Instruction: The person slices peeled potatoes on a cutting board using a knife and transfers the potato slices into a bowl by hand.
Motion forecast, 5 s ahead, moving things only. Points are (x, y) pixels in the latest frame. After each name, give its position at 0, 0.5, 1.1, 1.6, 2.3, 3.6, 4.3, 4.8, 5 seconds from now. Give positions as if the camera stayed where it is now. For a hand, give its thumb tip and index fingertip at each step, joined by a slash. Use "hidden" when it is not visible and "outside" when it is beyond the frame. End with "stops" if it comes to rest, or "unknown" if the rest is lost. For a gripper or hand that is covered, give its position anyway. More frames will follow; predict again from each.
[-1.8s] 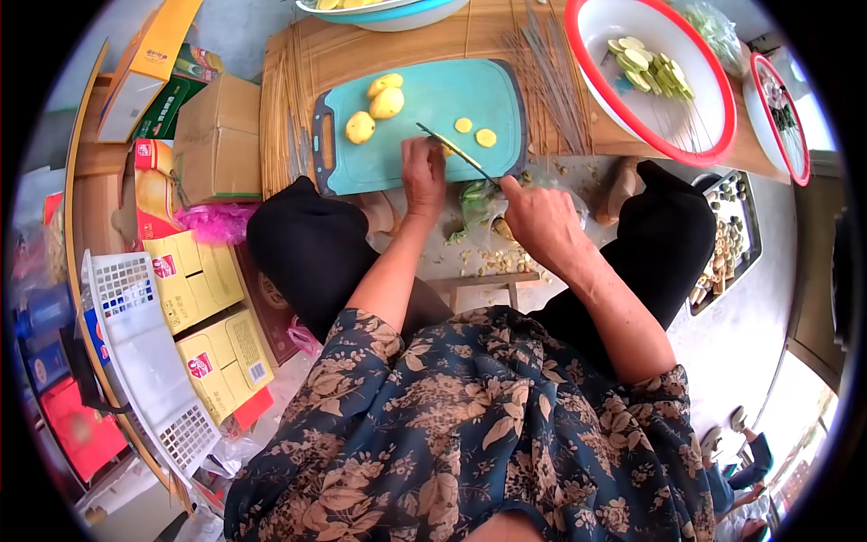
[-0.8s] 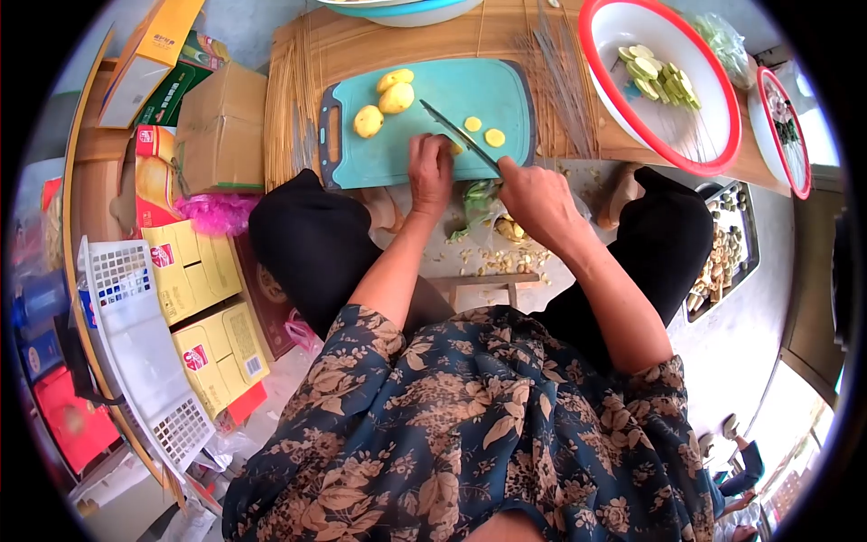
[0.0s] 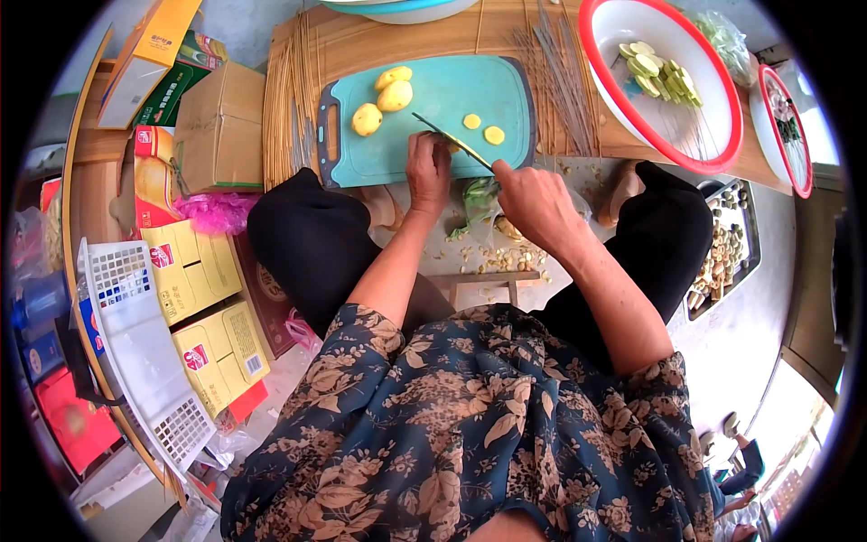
cleaver with wooden handle: (459, 145) (457, 136) (461, 147) (452, 141) (456, 146) (461, 142) (496, 123) (512, 150) (519, 159)
peeled potato: (448, 145) (449, 146) (449, 145) (444, 146) (444, 147) (436, 151) (502, 212) hidden hidden
bunch of potato slices: (482, 129) (482, 129) (482, 129) (482, 129) (482, 129) (482, 129) (482, 129) (497, 142) (503, 148)
left hand: (443, 146)/(441, 139) (442, 148)/(441, 140) (440, 147)/(439, 138) (441, 147)/(441, 141) (442, 149)/(442, 142) (445, 148)/(439, 136) (498, 215)/(500, 203) (491, 173)/(481, 141) (521, 176)/(522, 138)
right hand: (508, 187)/(510, 181) (504, 179)/(502, 168) (508, 196)/(508, 183) (498, 183)/(497, 177) (505, 191)/(504, 179) (495, 177)/(493, 172) (527, 169)/(525, 159) (534, 184)/(526, 166) (539, 189)/(537, 186)

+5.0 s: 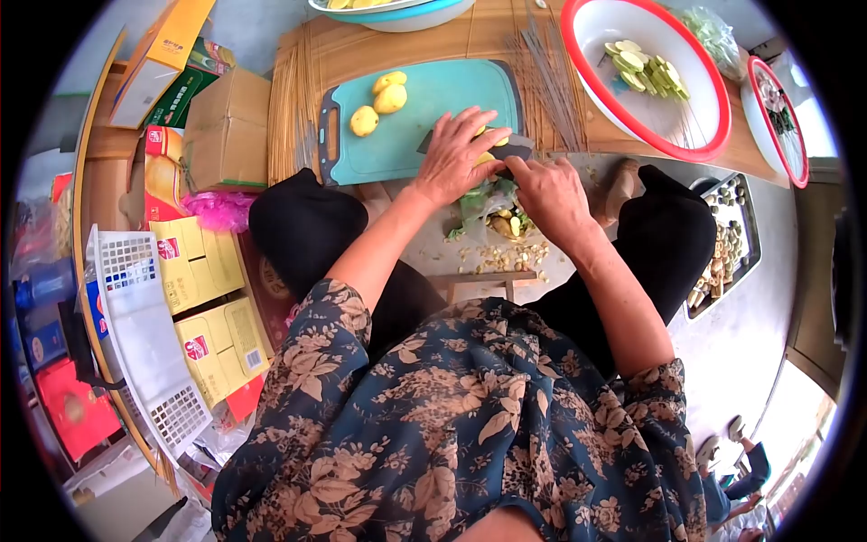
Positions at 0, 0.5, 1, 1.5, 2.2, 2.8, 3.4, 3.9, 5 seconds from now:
cleaver with wooden handle: (504, 152) (507, 159) (535, 179) (518, 175) (491, 167) (471, 165) (432, 73) (457, 18) (525, 125)
peeled potato: (390, 99) (390, 99) (390, 99) (390, 99) (390, 99) (390, 99) (390, 99) (390, 99) (437, 127)
bunch of potato slices: (488, 141) (490, 137) (454, 126) (459, 127) (458, 123) (451, 118) (418, 14) outside outside
left hand: (507, 169)/(508, 133) (504, 159)/(507, 137) (440, 112)/(436, 99) (471, 137)/(441, 109) (474, 136)/(457, 110) (468, 132)/(455, 106) (436, 23)/outside outside (447, 138)/(432, 120)
right hand: (525, 180)/(522, 177) (528, 188)/(522, 177) (559, 216)/(559, 195) (534, 213)/(529, 204) (505, 205)/(502, 200) (488, 195)/(482, 190) (447, 98)/(448, 93) (487, 51)/(483, 48) (535, 160)/(530, 159)

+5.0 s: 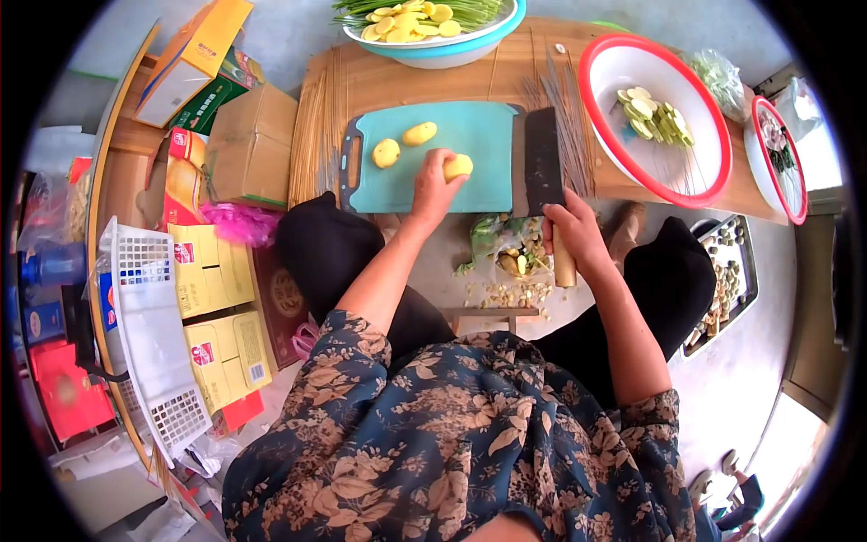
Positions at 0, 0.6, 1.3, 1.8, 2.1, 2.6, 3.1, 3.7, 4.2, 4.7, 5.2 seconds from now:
cleaver with wooden handle: (539, 172) (491, 184) (490, 183) (482, 174) (485, 183) (479, 174) (476, 178) (476, 176) (469, 170) (479, 182) (466, 172)
left hand: (465, 177)/(453, 160) (464, 183)/(471, 170) (460, 182)/(468, 167) (462, 179)/(465, 167) (459, 181)/(466, 167) (462, 179)/(466, 165) (459, 181)/(465, 167) stops
right hand: (546, 206)/(542, 204) (534, 227)/(531, 217) (531, 225)/(530, 221) (517, 205)/(518, 203) (527, 227)/(527, 223) (519, 214)/(519, 212) (516, 220)/(516, 216) (516, 215)/(516, 213) (509, 210)/(508, 203) (521, 223)/(521, 221) (502, 203)/(499, 199)

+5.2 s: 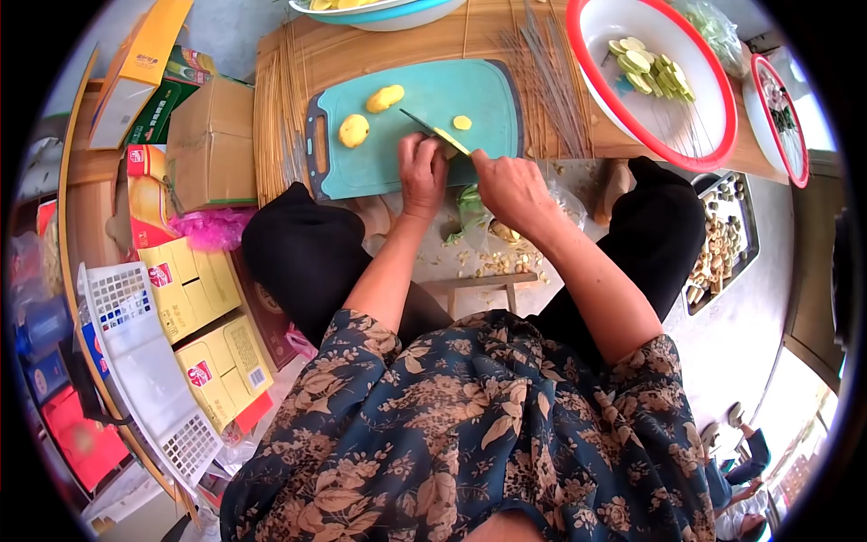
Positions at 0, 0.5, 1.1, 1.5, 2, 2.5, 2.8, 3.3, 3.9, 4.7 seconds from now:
cleaver with wooden handle: (446, 142) (455, 153) (449, 147) (449, 123) (454, 77) outside outside (532, 49) (459, 156) (458, 160)
bunch of potato slices: (452, 141) (459, 150) (458, 148) (463, 125) (459, 70) outside outside outside outside hidden
left hand: (437, 151)/(439, 140) (436, 152)/(438, 143) (437, 152)/(437, 143) (436, 153)/(436, 144) (407, 130)/(395, 118) outside outside (372, 68)/(369, 65) (439, 156)/(436, 144) (435, 155)/(433, 145)
right hand: (490, 174)/(487, 169) (510, 196)/(507, 192) (501, 187)/(500, 183) (501, 169)/(496, 160) (511, 120)/(509, 77) outside outside (554, 110)/(555, 113) (515, 204)/(512, 195) (508, 209)/(513, 198)

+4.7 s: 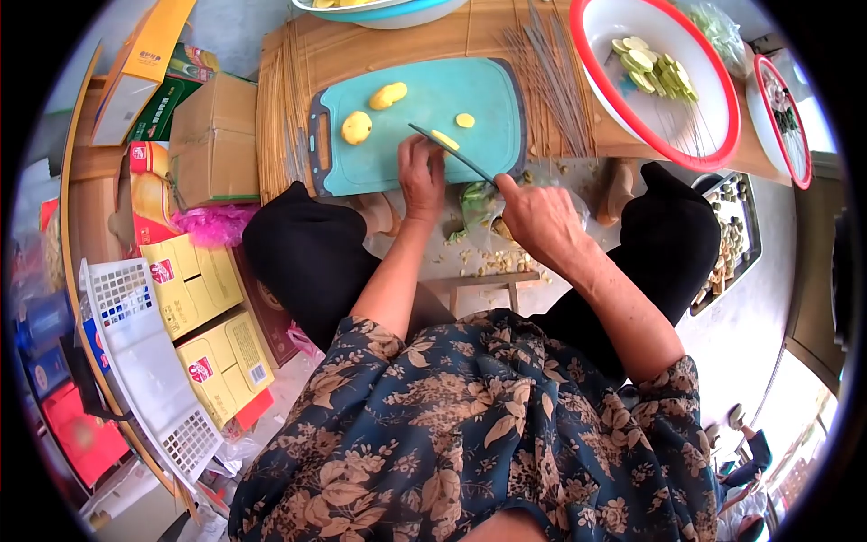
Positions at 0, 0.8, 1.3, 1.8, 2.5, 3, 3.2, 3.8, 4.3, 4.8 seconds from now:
cleaver with wooden handle: (461, 157) (447, 148) (457, 160) (446, 149) (451, 157) (441, 150) (441, 148) (449, 156) (441, 151) (444, 143)
bunch of potato slices: (446, 138) (449, 140) (450, 150) (452, 149) (453, 153) (448, 149) (449, 146) (456, 155) (452, 152) (449, 136)
right hand: (510, 207)/(515, 196) (490, 180)/(491, 176) (509, 206)/(511, 201) (497, 191)/(498, 186) (502, 204)/(504, 196) (487, 190)/(488, 183) (484, 180)/(486, 176) (500, 201)/(501, 193) (490, 195)/(490, 187) (490, 182)/(489, 173)

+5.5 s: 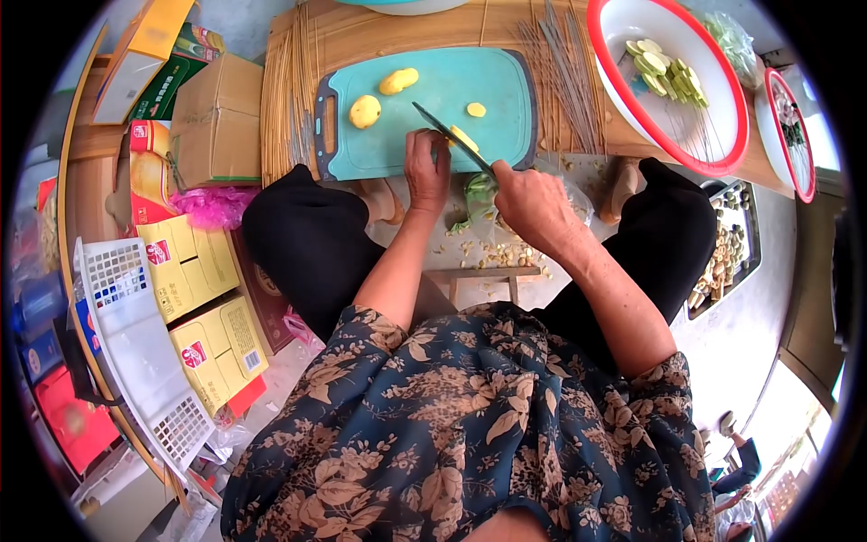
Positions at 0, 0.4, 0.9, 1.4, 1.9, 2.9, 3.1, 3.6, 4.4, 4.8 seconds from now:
cleaver with wooden handle: (461, 144) (454, 139) (455, 131) (483, 113) (503, 144) (535, 151) (517, 151) (471, 130) (575, 87) (555, 121)
peeled potato: (442, 144) (442, 144) (446, 148) (516, 214) hidden hidden hidden hidden hidden hidden
bunch of potato slices: (465, 138) (459, 136) (458, 123) (481, 94) (486, 121) (477, 104) (482, 106) (472, 71) outside outside
left hand: (441, 144)/(441, 139) (442, 143)/(442, 138) (452, 145)/(446, 135) (514, 219)/(520, 203) (492, 146)/(492, 119) (492, 115)/(469, 83) (497, 118)/(479, 85) (486, 77)/(474, 46) (393, 32)/(387, 30) (412, 96)/(408, 77)
right hand: (505, 190)/(507, 180) (501, 186)/(501, 176) (490, 170)/(492, 160) (516, 154)/(516, 147) (538, 162)/(526, 145) (548, 191)/(546, 187) (528, 192)/(527, 187) (481, 156)/(478, 147) (608, 137)/(604, 125) (575, 164)/(572, 152)

